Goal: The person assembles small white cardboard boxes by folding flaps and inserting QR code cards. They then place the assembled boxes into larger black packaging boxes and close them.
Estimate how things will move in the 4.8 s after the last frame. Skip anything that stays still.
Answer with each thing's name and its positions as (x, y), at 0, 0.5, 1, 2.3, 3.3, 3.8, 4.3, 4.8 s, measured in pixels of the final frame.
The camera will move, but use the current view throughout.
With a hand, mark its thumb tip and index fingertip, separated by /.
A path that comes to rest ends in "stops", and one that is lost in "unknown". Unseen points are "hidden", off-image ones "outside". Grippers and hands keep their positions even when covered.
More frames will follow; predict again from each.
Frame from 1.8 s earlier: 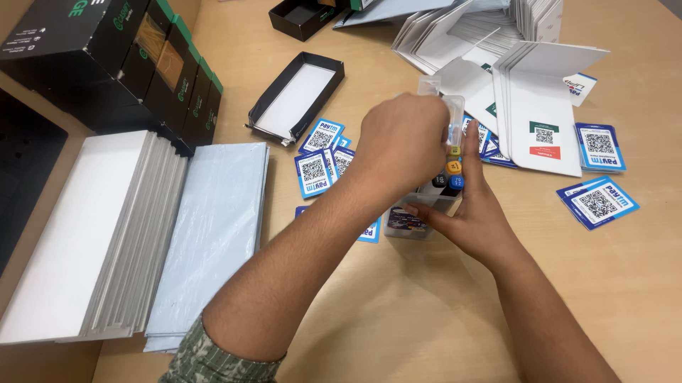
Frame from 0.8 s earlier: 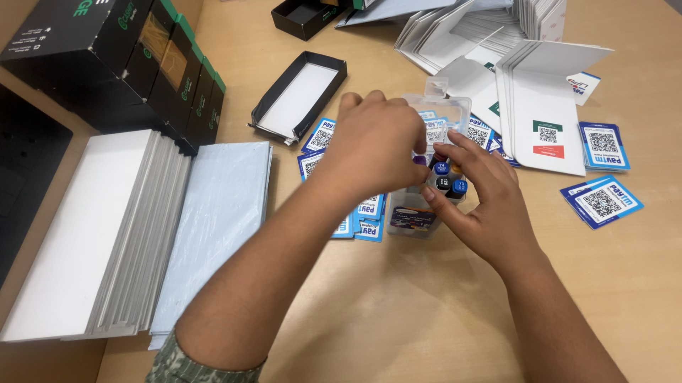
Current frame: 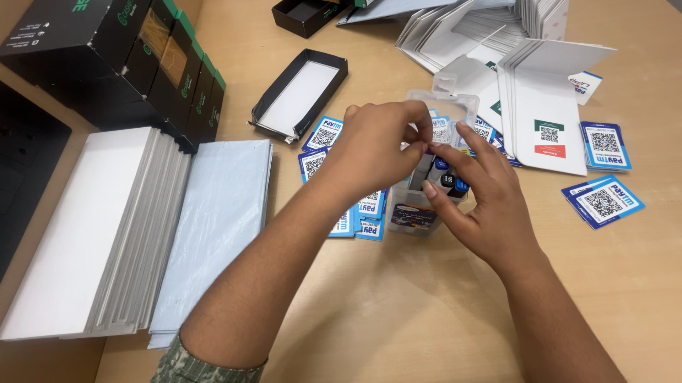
left hand: (420, 147)/(425, 140) (412, 173)/(401, 157) (432, 167)/(423, 146) (435, 160)/(430, 147) (410, 178)/(413, 159) (376, 103)/(383, 105) (429, 151)/(433, 123) (420, 177)/(430, 142)
right hand: (426, 188)/(434, 148) (426, 188)/(431, 147) (428, 187)/(436, 144) (431, 190)/(466, 120) (419, 204)/(491, 117) (437, 196)/(489, 129) (464, 183)/(462, 139) (473, 209)/(469, 134)

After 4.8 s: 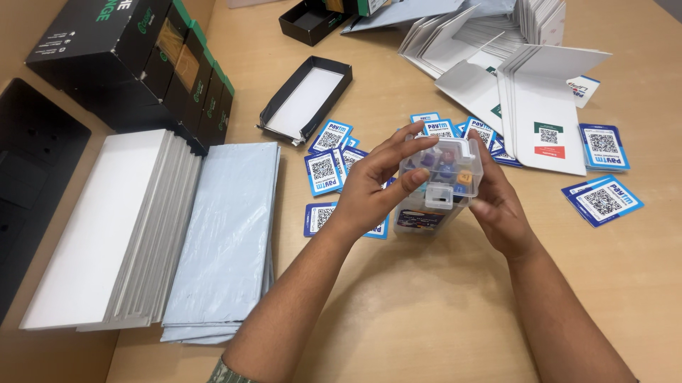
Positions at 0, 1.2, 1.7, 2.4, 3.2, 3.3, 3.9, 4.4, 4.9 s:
clear plastic marker case: (437, 181) (436, 185) (435, 184) (236, 40) (219, 85) (219, 85) (213, 91) stops
pile of blue Paytm QR cards: (338, 181) (338, 181) (338, 181) (338, 181) (338, 181) (338, 181) (351, 185) (370, 180) (382, 177)
pile of blue Paytm QR cards: (472, 133) (472, 133) (472, 133) (472, 133) (472, 133) (472, 133) (457, 142) stops
left hand: (425, 174)/(434, 142) (429, 213)/(437, 161) (428, 214)/(434, 153) (244, 51)/outside (233, 91)/(195, 53) (233, 91)/(198, 57) (362, 173)/(336, 144) (385, 161)/(356, 144) (388, 160)/(359, 146)
right hand: (475, 205)/(471, 136) (446, 212)/(455, 150) (445, 209)/(474, 135) (389, 180)/(411, 145) (382, 186)/(403, 158) (382, 185)/(403, 157) (386, 185)/(415, 149) (418, 164)/(439, 138) (503, 124)/(562, 91)

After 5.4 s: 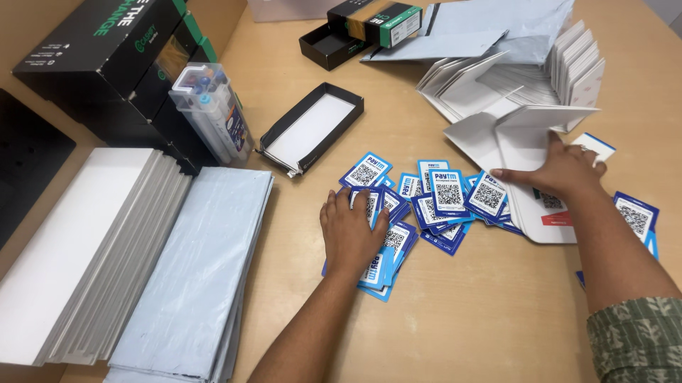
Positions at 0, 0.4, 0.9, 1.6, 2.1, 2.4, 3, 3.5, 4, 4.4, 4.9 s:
light blue plastic mailer: (531, 32) (531, 32) (531, 32) (531, 32) (531, 32) (487, 64) (514, 39) (497, 45) (322, 118) (264, 104) (234, 99)
light blue plastic mailer: (448, 34) (448, 34) (448, 34) (448, 34) (448, 34) (448, 34) (424, 50) (396, 66) (335, 103) (362, 94) (372, 86)
bunch of folded white QR stands: (541, 170) (534, 166) (492, 197) (442, 247) (438, 262) stops
few folded white QR stands: (477, 141) (469, 138) (433, 176) (384, 196) stops
small nested bunch of white stands: (464, 87) (464, 87) (432, 104) (419, 121) stops
pile of blue Paytm QR cards: (377, 223) (378, 217) (382, 222) (345, 236) (345, 221) stops
pile of blue Paytm QR cards: (460, 200) (460, 200) (447, 226) (393, 299) hidden hidden hidden hidden hidden hidden hidden
left hand: (384, 212)/(363, 191) (385, 210)/(365, 189) (396, 211)/(369, 188) (396, 216)/(347, 180) (392, 220)/(356, 170) (388, 212)/(357, 168) (388, 212)/(359, 170) (371, 199)/(314, 171) (304, 196)/(301, 189) (294, 178)/(289, 182) (305, 179)/(299, 180)
right hand: (499, 177)/(554, 135) (496, 138)/(533, 119) (457, 164)/(495, 149) (463, 210)/(472, 206) (504, 162)/(511, 153) (496, 119)/(513, 97) (541, 46)/(552, 48) (630, 16)/outside (433, 38)/(412, 54) (402, 66)/(396, 73) (378, 104)/(387, 106)

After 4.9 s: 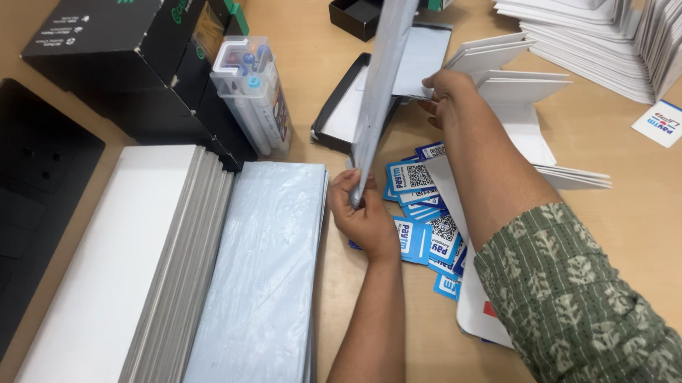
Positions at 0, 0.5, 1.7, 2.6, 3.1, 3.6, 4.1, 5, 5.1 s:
light blue plastic mailer: (382, 85) (355, 73) (534, 166) (625, 176) (621, 155) (672, 194) (552, 232) (598, 265) (614, 273)
light blue plastic mailer: (419, 62) (470, 26) (556, 173) (587, 165) (580, 145) (651, 171) (550, 217) (595, 269) (610, 280)
left hand: (368, 173)/(361, 175) (351, 172)/(355, 175) (491, 239)/(496, 219) (484, 240)/(486, 205) (495, 236)/(457, 197) (460, 220)/(450, 200) (415, 214)/(406, 197) (441, 271)/(433, 250) (464, 310)/(452, 258)
right hand: (425, 82)/(431, 84) (506, 51)/(495, 49) (520, 228)/(497, 211) (582, 225)/(593, 211) (625, 234)/(601, 202) (632, 230)/(586, 190) outside/(671, 202) outside outside

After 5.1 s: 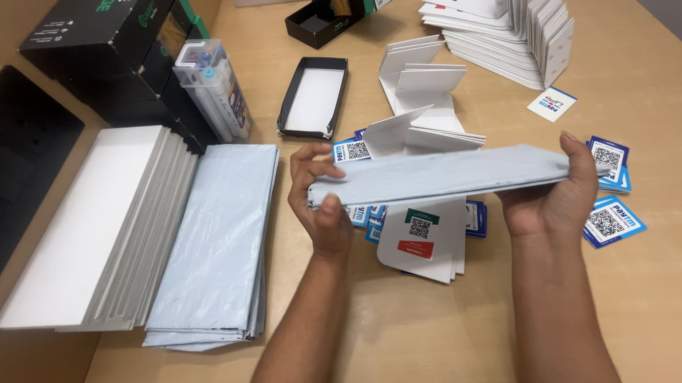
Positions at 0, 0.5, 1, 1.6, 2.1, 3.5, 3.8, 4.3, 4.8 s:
light blue plastic mailer: (448, 176) (440, 149) (309, 196) (216, 238) (224, 249) (212, 247) stops
light blue plastic mailer: (448, 182) (439, 149) (319, 194) (228, 238) (237, 251) hidden hidden hidden hidden
bunch of folded white QR stands: (426, 207) (426, 207) (426, 207) (426, 207) (426, 207) (426, 207) (432, 196) (430, 191) (414, 179)
few folded white QR stands: (388, 136) (388, 136) (388, 136) (388, 136) (388, 136) (388, 136) (388, 136) (386, 137) (368, 131)
left hand: (336, 199)/(344, 179) (407, 236)/(389, 136) (342, 228)/(318, 143) (266, 239)/(221, 192) (261, 203)/(233, 177) (291, 149)/(281, 120) (403, 185)/(379, 155) (413, 205)/(399, 175) (383, 186)/(379, 169)
right hand: (569, 140)/(548, 137) (493, 122)/(472, 101) (382, 146)/(347, 154) (283, 188)/(281, 186) (266, 203)/(266, 204) (364, 212)/(387, 173) (429, 197)/(451, 173) (400, 201)/(407, 168) (407, 178)/(417, 154)

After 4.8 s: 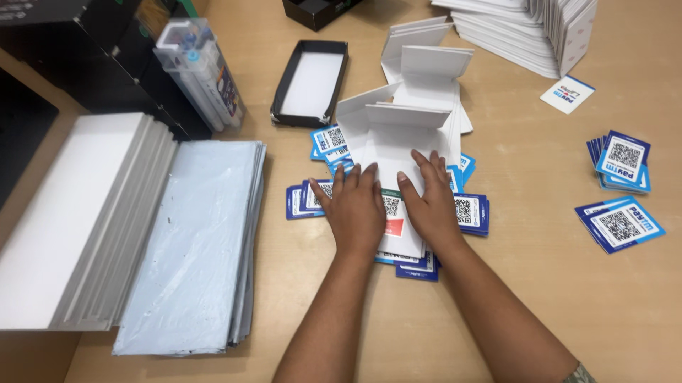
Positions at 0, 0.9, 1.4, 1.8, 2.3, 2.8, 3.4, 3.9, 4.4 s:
bunch of folded white QR stands: (405, 179) (427, 183) (431, 175) (427, 176) (453, 157) (404, 121) (408, 168) (402, 168) (402, 164)
left hand: (375, 183)/(372, 164) (453, 216)/(440, 172) (459, 222)/(436, 167) (454, 214)/(432, 161) (403, 180)/(380, 144) (332, 156)/(318, 137) (347, 170)/(340, 151) (343, 161)/(331, 153) (349, 161)/(327, 141)
right hand: (401, 175)/(412, 150) (470, 156)/(460, 151) (461, 156)/(470, 138) (459, 150)/(467, 129) (483, 153)/(481, 137) (487, 164)/(497, 109) (482, 173)/(489, 108) (459, 232)/(480, 114) (443, 221)/(477, 117)

